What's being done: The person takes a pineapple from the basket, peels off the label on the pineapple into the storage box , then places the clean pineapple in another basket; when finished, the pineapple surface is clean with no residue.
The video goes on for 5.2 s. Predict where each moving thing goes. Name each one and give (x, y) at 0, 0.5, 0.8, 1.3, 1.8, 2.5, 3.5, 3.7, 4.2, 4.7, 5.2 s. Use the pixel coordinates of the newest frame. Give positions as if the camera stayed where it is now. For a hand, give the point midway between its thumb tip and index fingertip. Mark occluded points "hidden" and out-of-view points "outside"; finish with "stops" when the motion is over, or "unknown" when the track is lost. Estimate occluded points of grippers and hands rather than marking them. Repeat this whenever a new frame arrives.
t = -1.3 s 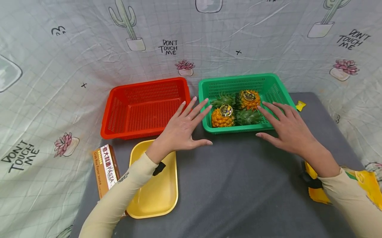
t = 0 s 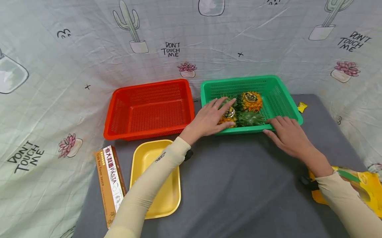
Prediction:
round black and gold label: (230, 112) (230, 112) (230, 112) (231, 113) (231, 113) (230, 113) (229, 112) (229, 111) (228, 106) (227, 108) (222, 113)
left hand: (234, 111) (235, 113) (234, 115) (233, 116) (232, 117) (233, 118) (232, 117) (232, 116) (232, 112) (231, 114) (226, 119)

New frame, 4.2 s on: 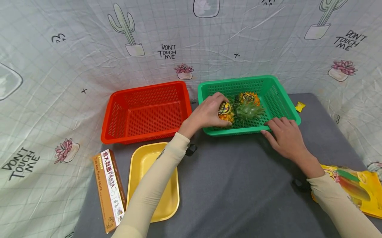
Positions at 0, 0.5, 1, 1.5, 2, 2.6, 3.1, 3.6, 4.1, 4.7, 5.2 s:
small pineapple with green crown: (232, 113) (231, 115) (227, 119) (227, 133) (226, 152) (226, 161) (228, 162) stops
round black and gold label: (224, 108) (223, 109) (218, 114) (217, 127) (217, 145) (217, 155) (221, 156) (225, 156) stops
left hand: (229, 113) (228, 115) (223, 120) (223, 133) (223, 152) (222, 161) (224, 162) (228, 163) stops
right hand: (263, 129) (264, 129) (263, 129) (265, 129) (264, 130) (264, 129) (264, 129) (263, 129) (262, 129) (243, 146) (236, 157)

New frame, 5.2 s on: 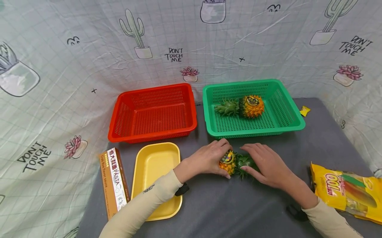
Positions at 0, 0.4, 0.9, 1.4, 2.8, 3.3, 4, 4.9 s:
round black and gold label: (227, 157) (228, 157) (228, 157) (228, 157) (227, 159) (227, 159) (220, 154) (184, 153)
left hand: (230, 165) (231, 165) (231, 165) (231, 164) (228, 153) (227, 153) (220, 150) (181, 148)
right hand: (239, 158) (237, 164) stops

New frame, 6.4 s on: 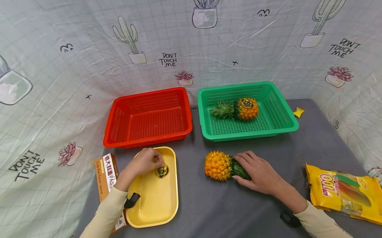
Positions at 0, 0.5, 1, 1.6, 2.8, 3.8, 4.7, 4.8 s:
left hand: (161, 166) (161, 167) (159, 164) (187, 159) (233, 167) (227, 170) stops
right hand: (232, 168) (232, 168) (231, 168) (231, 168) (231, 168) (231, 167) (246, 139) (247, 136)

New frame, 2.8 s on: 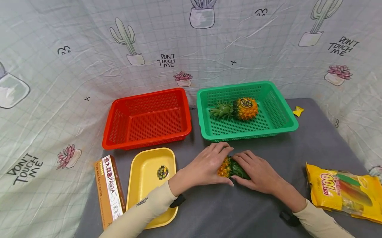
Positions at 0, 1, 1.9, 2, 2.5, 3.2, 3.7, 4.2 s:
small pineapple with green crown: (227, 167) (227, 167) (228, 167) (228, 167) (228, 167) (229, 169) (227, 164) (205, 135)
left hand: (232, 167) (227, 171) (227, 170) (227, 170) (227, 170) (227, 172) (226, 164) (202, 137)
right hand: (231, 168) (231, 167) (245, 139) (247, 136) stops

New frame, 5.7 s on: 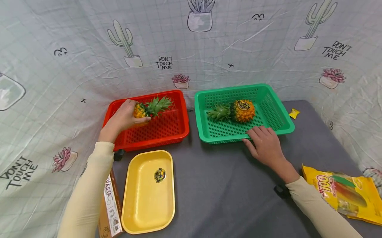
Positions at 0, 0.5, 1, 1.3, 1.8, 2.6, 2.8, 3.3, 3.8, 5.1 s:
small pineapple with green crown: (145, 110) (143, 116) (144, 119) (143, 120) (143, 121) (140, 124) stops
left hand: (142, 114) (140, 120) (141, 120) (140, 122) (139, 122) (149, 118) (154, 118) (171, 115) (194, 110) (226, 103)

